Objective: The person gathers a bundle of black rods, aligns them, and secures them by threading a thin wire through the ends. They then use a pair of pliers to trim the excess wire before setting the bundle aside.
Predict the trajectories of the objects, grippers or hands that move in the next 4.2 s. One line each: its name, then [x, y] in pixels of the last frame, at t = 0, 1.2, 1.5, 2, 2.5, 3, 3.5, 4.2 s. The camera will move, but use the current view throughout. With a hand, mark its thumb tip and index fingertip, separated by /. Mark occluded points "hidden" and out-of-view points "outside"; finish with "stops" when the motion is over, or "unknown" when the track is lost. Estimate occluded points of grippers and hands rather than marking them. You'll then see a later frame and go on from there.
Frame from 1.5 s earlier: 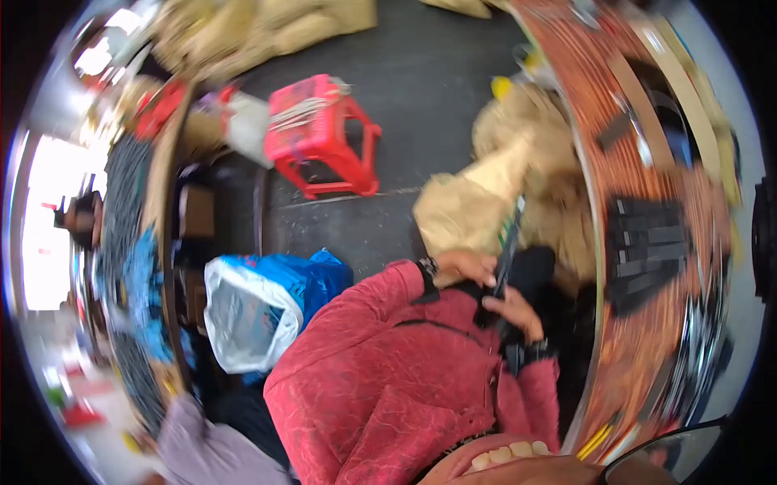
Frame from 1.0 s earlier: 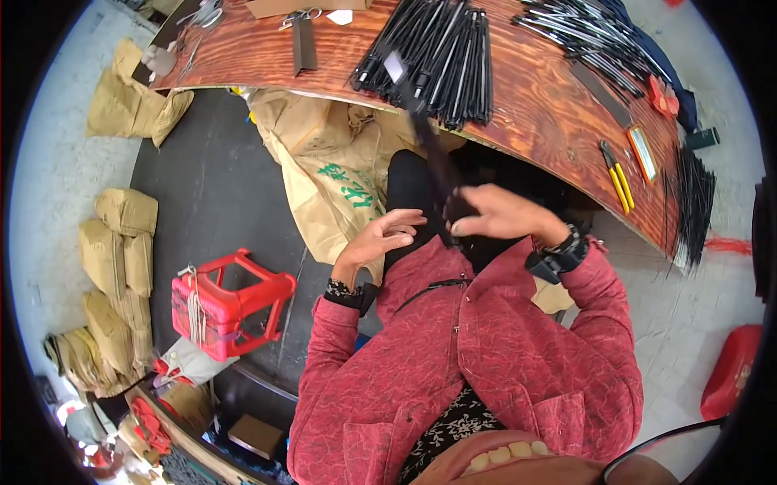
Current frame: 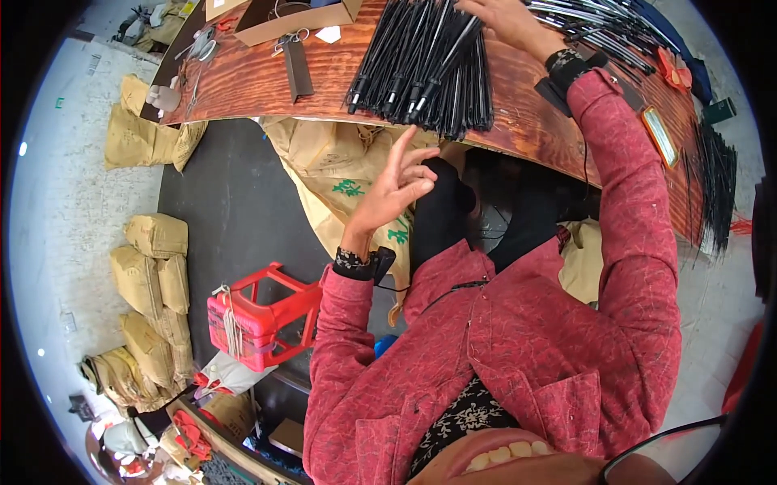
bundle of thin black umbrella ribs: hidden [696, 192] [696, 192] [695, 185] [702, 169] [699, 154] [695, 156] [684, 159]
left hand: [430, 183]/[410, 127] [502, 223]/[519, 204] [493, 219]/[505, 194] [489, 207]/[503, 185] [500, 210]/[512, 187] [499, 211]/[511, 189] unknown
right hand: [479, 18]/[460, 4] [668, 219]/[672, 211] [697, 212]/[703, 209] [685, 186]/[685, 181] [686, 178]/[693, 172] [686, 171]/[692, 162] [679, 169]/[685, 166] [678, 178]/[681, 175]

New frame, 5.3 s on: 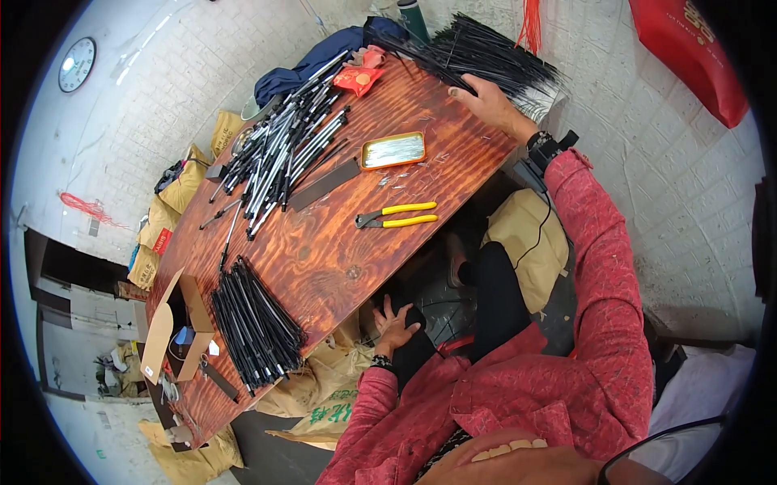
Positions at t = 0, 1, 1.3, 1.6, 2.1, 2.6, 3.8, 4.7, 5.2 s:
bundle of thin black umbrella ribs: [435, 67] [265, 209] [212, 228] [231, 212] [283, 225] [330, 228] [465, 283] [522, 306] [535, 309]
left hand: [419, 327]/[411, 305] [207, 227]/[217, 156] [174, 286]/[194, 181] [181, 206]/[228, 167] [202, 176]/[225, 191] [213, 192]/[223, 201] [415, 150]/[422, 185] [525, 303]/[527, 311] [540, 318]/[543, 307]
right hand: [451, 92]/[459, 81] [323, 241]/[316, 226] [281, 255]/[273, 240] [276, 238]/[284, 242] [321, 249]/[340, 258] [419, 268]/[434, 282] [574, 308]/[553, 310] [543, 303]/[525, 310] [559, 315]/[543, 312]

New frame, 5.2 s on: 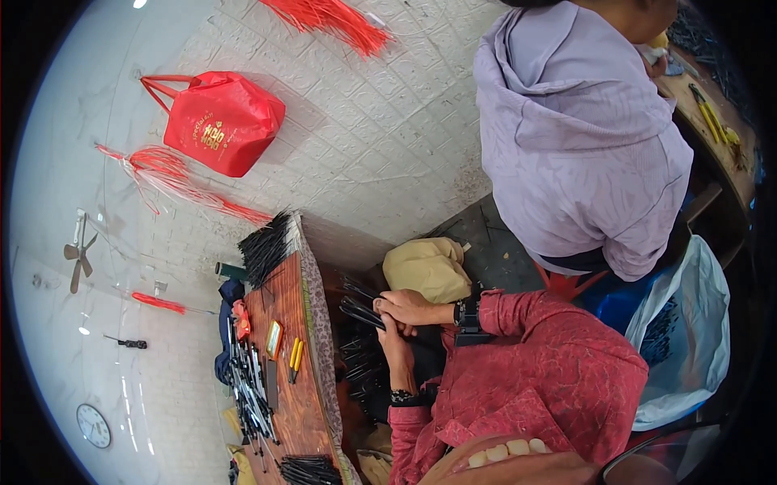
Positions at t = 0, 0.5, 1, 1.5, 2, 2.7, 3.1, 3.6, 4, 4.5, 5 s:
bundle of thin black umbrella ribs: [370, 315] [378, 320] [372, 317] [248, 385] [248, 402] [255, 405] [272, 413] [313, 412] [320, 405] [322, 402] [318, 399]
left hand: [382, 314]/[388, 306] [393, 319]/[390, 310] [395, 323]/[408, 319] [262, 381]/[258, 372] [260, 401]/[265, 393] [271, 401]/[277, 397] [271, 408]/[281, 400] [314, 409]/[319, 398] [333, 405]/[337, 390] [325, 402]/[334, 388] [359, 418]/[373, 402]
right hand: [377, 301]/[383, 309] [377, 317]/[387, 315] [368, 322]/[379, 319] [240, 393]/[243, 392] [249, 405]/[250, 408] [255, 407]/[255, 410] [278, 397]/[283, 400] [347, 397]/[360, 399] stops

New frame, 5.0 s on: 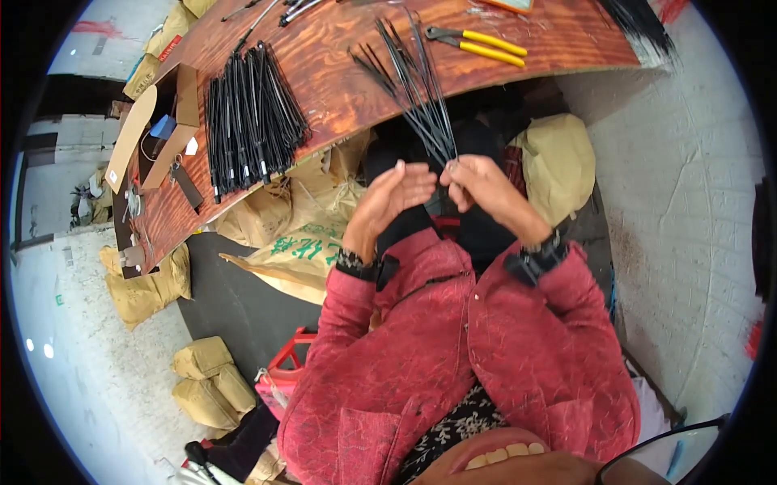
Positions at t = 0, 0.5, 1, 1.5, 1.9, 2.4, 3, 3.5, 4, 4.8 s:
bundle of thin black umbrella ribs: [422, 103] [425, 114] [422, 118] [420, 121] [425, 118] [425, 110] [415, 105] [413, 90] [399, 91] [412, 116]
left hand: [396, 159]/[425, 166] [423, 162]/[434, 168] [431, 168]/[437, 172] [429, 154]/[436, 149] [434, 143]/[439, 140] [430, 133]/[435, 130] [416, 120]/[421, 121] [431, 128]/[438, 123] [437, 137]/[442, 122] [433, 140]/[439, 131]
right hand: [448, 166]/[444, 186] [449, 177]/[447, 196] [452, 187]/[449, 205] [458, 203]/[454, 219] [464, 199]/[455, 219] [470, 182]/[457, 201] [491, 156]/[476, 170] [490, 172]/[479, 178] [481, 189]/[470, 188] [480, 191]/[454, 192]

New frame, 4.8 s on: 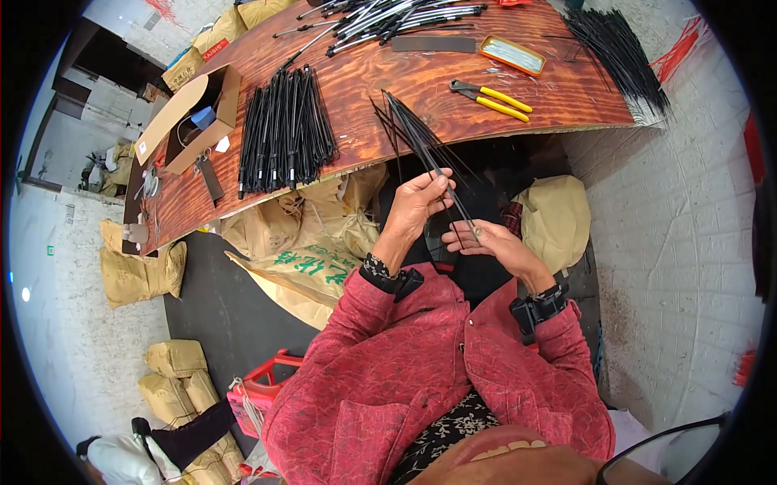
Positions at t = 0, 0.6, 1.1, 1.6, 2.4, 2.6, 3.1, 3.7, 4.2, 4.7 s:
bundle of thin black umbrella ribs: [427, 155] [433, 151] [439, 161] [438, 163] [438, 164] [441, 163] [449, 167] [444, 164] stops
left hand: [442, 178]/[448, 171] [456, 178]/[464, 172] [441, 158]/[453, 152] [447, 171]/[455, 160] [445, 173]/[453, 163] [446, 173]/[455, 164] [443, 179]/[448, 169] [452, 179]/[454, 167] [450, 179]/[453, 169] [448, 178]/[460, 182]
right hand: [477, 225]/[454, 226] [468, 219]/[465, 229] [469, 220]/[459, 229] [463, 200]/[449, 209] [464, 198]/[451, 210] [465, 202]/[455, 210] [476, 195]/[465, 203] [465, 207]/[462, 209] stops

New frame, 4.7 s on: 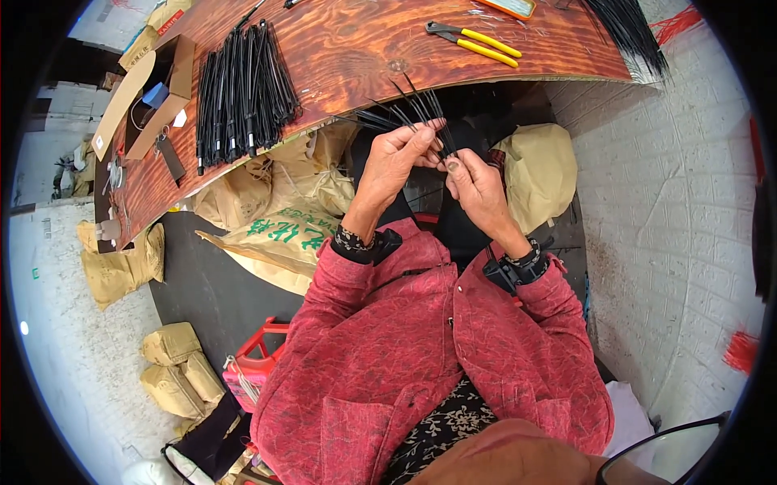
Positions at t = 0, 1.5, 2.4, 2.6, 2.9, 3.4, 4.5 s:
bundle of thin black umbrella ribs: [420, 121] [419, 131] [442, 151] [457, 121] [431, 126] [388, 63] [397, 100]
left hand: [427, 131]/[440, 134] [434, 147]/[446, 154] [326, 146]/[350, 106] [329, 178]/[327, 129] [436, 153]/[430, 104] [409, 70]/[417, 53] [403, 79]/[408, 61]
right hand: [450, 162]/[447, 169] [453, 171]/[446, 189] [451, 173]/[441, 193] [472, 142]/[456, 166] [464, 140]/[446, 171] [427, 133]/[410, 154] [374, 92]/[355, 61]

